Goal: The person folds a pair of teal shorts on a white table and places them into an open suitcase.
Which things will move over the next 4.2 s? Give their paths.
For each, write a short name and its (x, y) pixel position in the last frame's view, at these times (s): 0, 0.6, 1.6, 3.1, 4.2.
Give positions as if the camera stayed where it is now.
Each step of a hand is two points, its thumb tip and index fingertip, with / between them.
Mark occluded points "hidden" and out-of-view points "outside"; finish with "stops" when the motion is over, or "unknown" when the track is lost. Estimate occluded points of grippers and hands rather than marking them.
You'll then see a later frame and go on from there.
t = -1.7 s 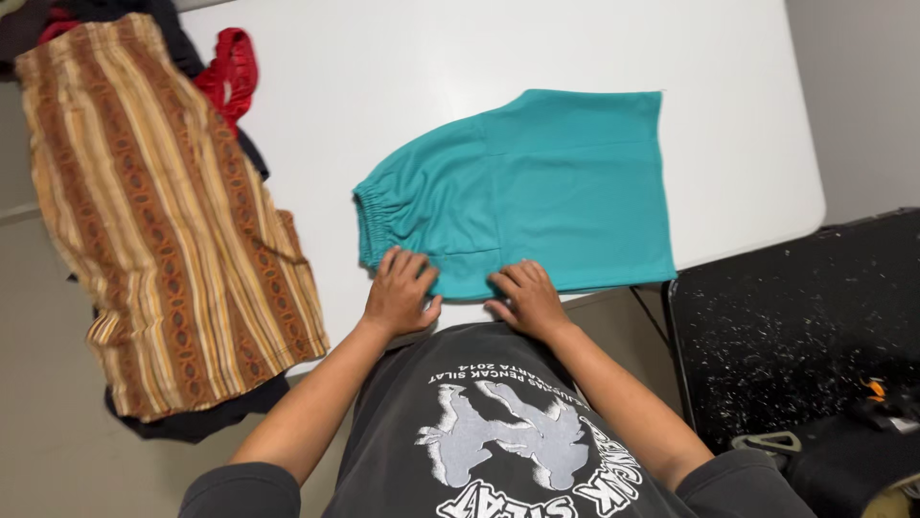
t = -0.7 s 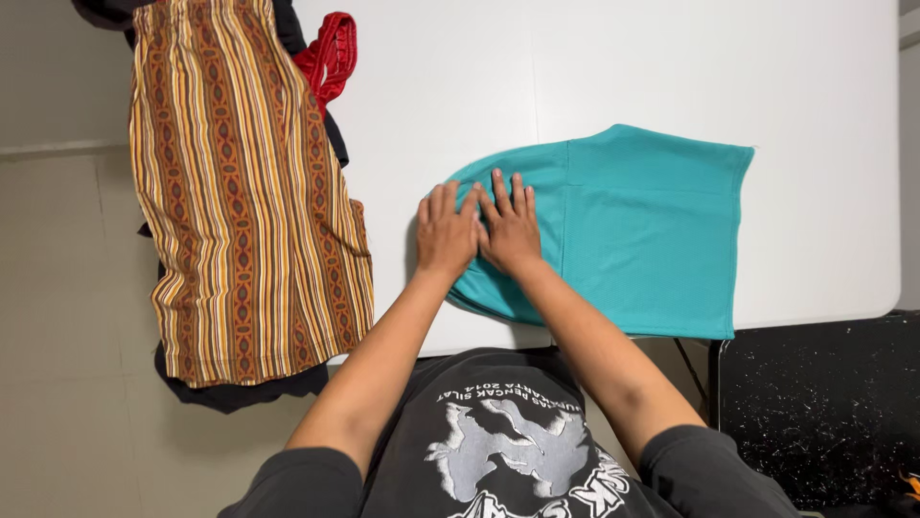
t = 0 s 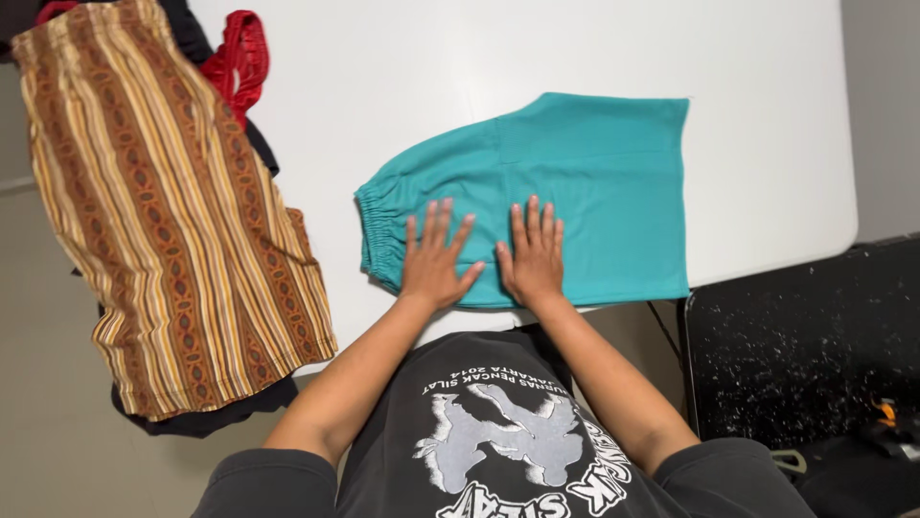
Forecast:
teal shorts: (539, 201) (543, 215) (558, 190) (623, 240) (556, 202)
left hand: (484, 263)/(474, 212) (543, 276)/(539, 223) (530, 170)/(517, 124) (408, 260)/(423, 246) (487, 125)/(478, 122)
right hand: (501, 244)/(520, 204) (553, 270)/(573, 230) (655, 142)/(678, 106) (827, 286)/(820, 284) (693, 119)/(698, 114)

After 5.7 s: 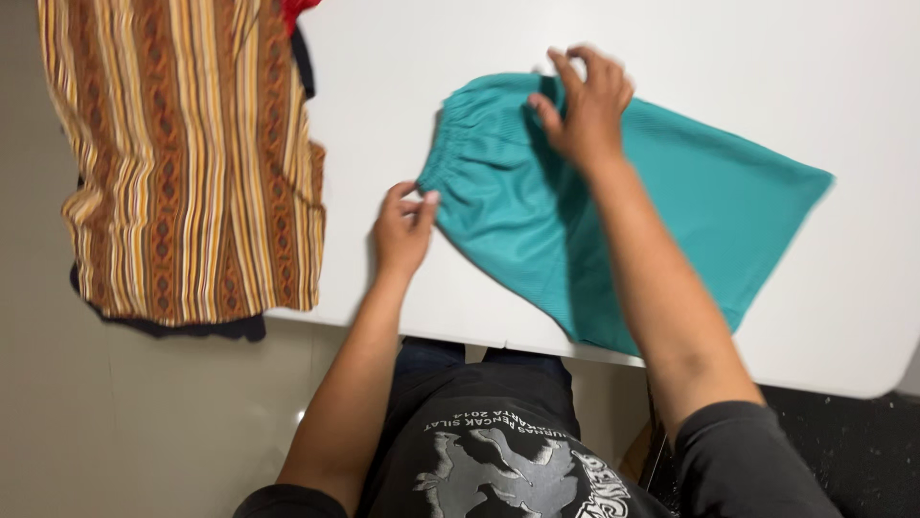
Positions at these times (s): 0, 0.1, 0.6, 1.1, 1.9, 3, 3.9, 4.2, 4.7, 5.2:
teal shorts: (604, 209) (598, 208) (606, 205) (647, 218) (645, 264) (733, 173) (646, 211) (645, 214) (660, 233) (659, 236)
left hand: (434, 199)/(413, 188) (441, 187)/(425, 183) (459, 226)/(449, 238) (576, 334)/(580, 314) (567, 156)/(569, 100) (517, 118)/(517, 134) (510, 291)/(517, 277) (497, 274)/(506, 268) (482, 250)/(471, 236) (474, 227)/(454, 218)
right hand: (535, 102)/(550, 59) (529, 83)/(538, 59) (485, 263)/(506, 238) (688, 371)/(711, 365) (784, 274)/(830, 255) (871, 334)/(882, 325) (743, 360)/(750, 352) (743, 362)/(749, 358) (771, 382)/(779, 375) (753, 365)/(756, 374)

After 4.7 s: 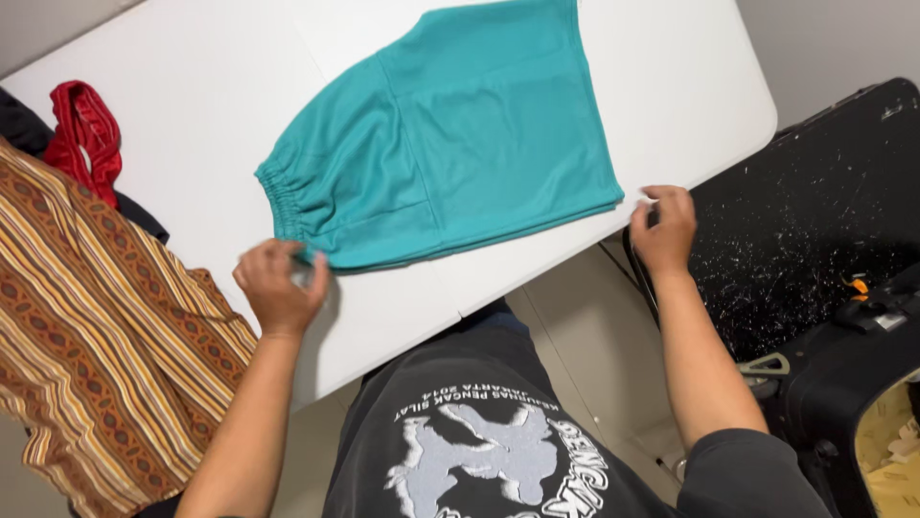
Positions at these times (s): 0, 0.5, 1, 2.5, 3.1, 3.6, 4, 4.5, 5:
teal shorts: (448, 141) (469, 144) (458, 143) (456, 152) (465, 129) (495, 141) (482, 159) (478, 182) (469, 151)
left hand: (319, 249)/(298, 244) (319, 236)/(300, 240) (299, 242)/(266, 240) (472, 119)/(466, 69) (473, 186)/(461, 132) (447, 273)/(448, 232) (367, 261)/(386, 242) (388, 291)/(376, 252) (428, 229)/(418, 180)
right hand: (644, 197)/(644, 187) (634, 195)/(643, 199) (619, 205)/(626, 208) (480, 109)/(491, 57) (490, 183)/(511, 139) (474, 263)/(487, 218) (510, 253)/(500, 222) (543, 265)/(557, 230) (564, 202)/(587, 168)

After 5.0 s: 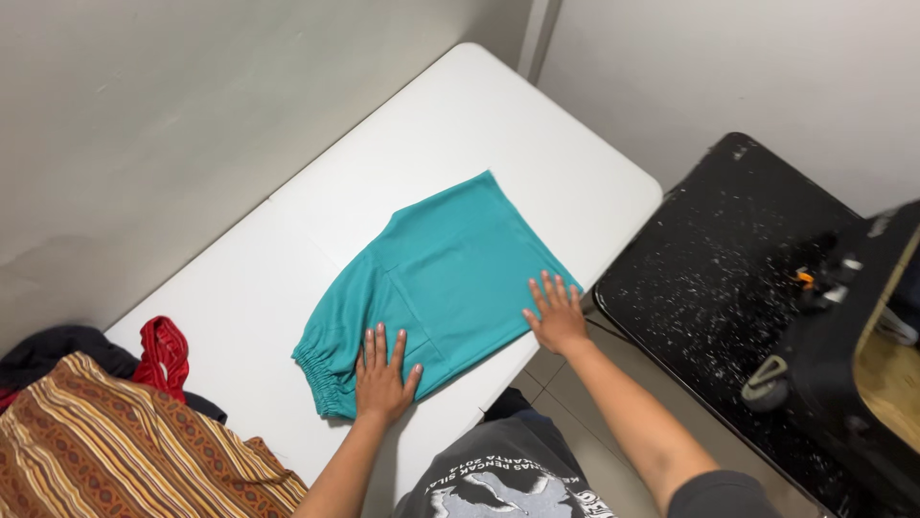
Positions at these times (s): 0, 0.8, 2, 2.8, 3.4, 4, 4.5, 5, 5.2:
teal shorts: (434, 295) (429, 319) (435, 340) (443, 344) (444, 340) (451, 352) (440, 351) (426, 367) (425, 345)
left hand: (419, 366)/(400, 330) (395, 271)/(363, 245) (359, 329)/(353, 307) (348, 358)/(353, 346) (447, 310)/(447, 298) (463, 339)/(466, 324) (418, 337)/(401, 308) (360, 429)/(324, 425) (347, 371)/(318, 360)
right hand: (524, 308)/(532, 276) (471, 231)/(463, 203) (508, 287)/(496, 265) (468, 328)/(450, 317) (528, 259)/(513, 247) (494, 314)/(484, 292) (454, 317)/(436, 290) (482, 284)/(480, 267) (512, 282)/(516, 268)

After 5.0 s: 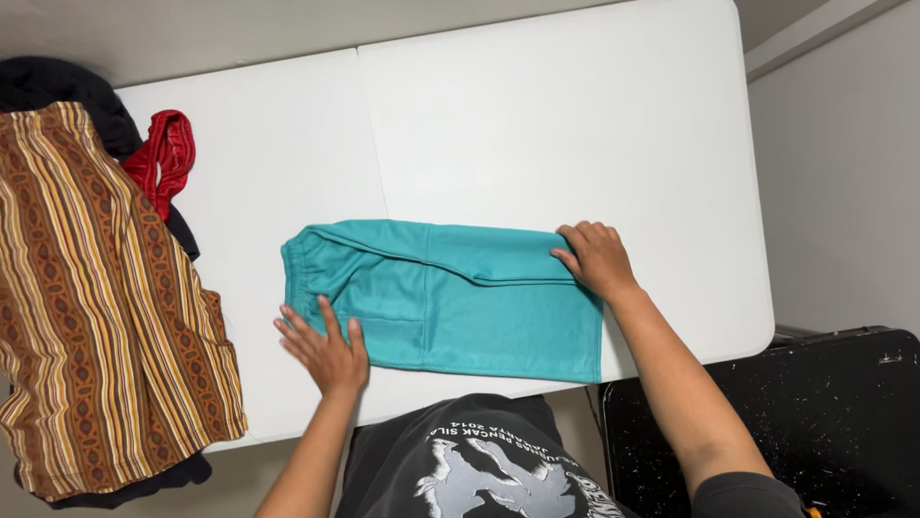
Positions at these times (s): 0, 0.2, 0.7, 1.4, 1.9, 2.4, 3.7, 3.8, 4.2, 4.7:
teal shorts: (448, 299) (460, 278) (505, 257) (492, 258) (486, 256) (484, 209) (495, 193) (495, 199) (500, 201) (492, 211)
left hand: (353, 318)/(318, 293) (367, 257)/(342, 227) (534, 398)/(541, 345) (497, 378)/(490, 329) (512, 299)/(490, 239) (519, 246)/(492, 209) (469, 302)/(464, 264) (476, 352)/(489, 317) (485, 353)/(500, 332) (474, 366)/(488, 333)
right hand: (553, 251)/(562, 231) (585, 268)/(597, 256) (582, 355)/(598, 355) (545, 329)/(566, 300) (528, 225)/(543, 190) (580, 143)/(578, 108) (519, 341)/(546, 298) (494, 379)/(519, 331) (494, 378)/(514, 330) (509, 360)/(507, 320)

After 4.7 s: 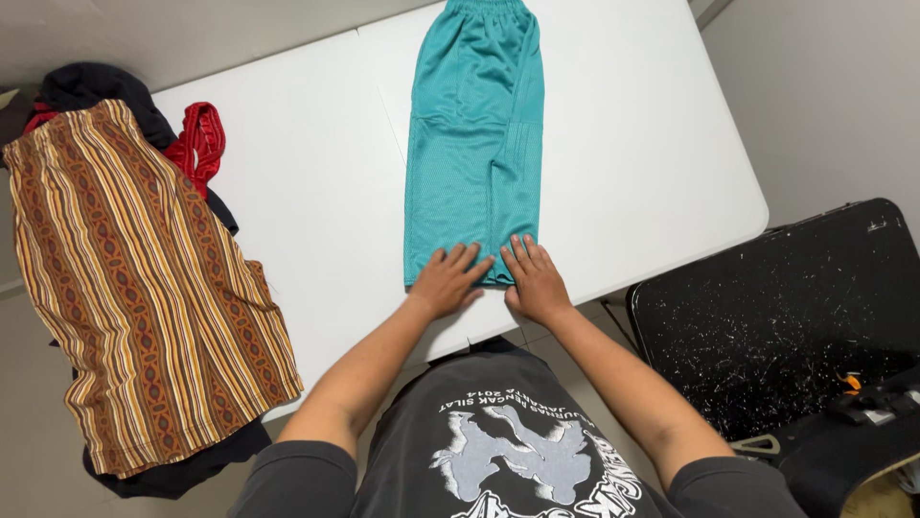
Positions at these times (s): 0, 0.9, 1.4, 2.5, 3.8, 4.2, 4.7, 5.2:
teal shorts: (474, 144) (477, 176) (476, 181) (473, 181) (470, 183) (474, 179) (471, 181) (474, 188)
left hand: (480, 293)/(489, 258) (423, 303)/(428, 290) (429, 215)/(421, 210) (410, 205)/(407, 213) (459, 246)/(453, 209) (440, 234)/(430, 199) (465, 295)/(460, 245) (415, 266)/(433, 243)
right hand: (513, 286)/(504, 247) (534, 305)/(517, 281) (526, 224)/(527, 215) (531, 214)/(531, 225) (483, 250)/(499, 213) (505, 235)/(526, 205) (489, 292)/(498, 244) (528, 287)/(514, 242)

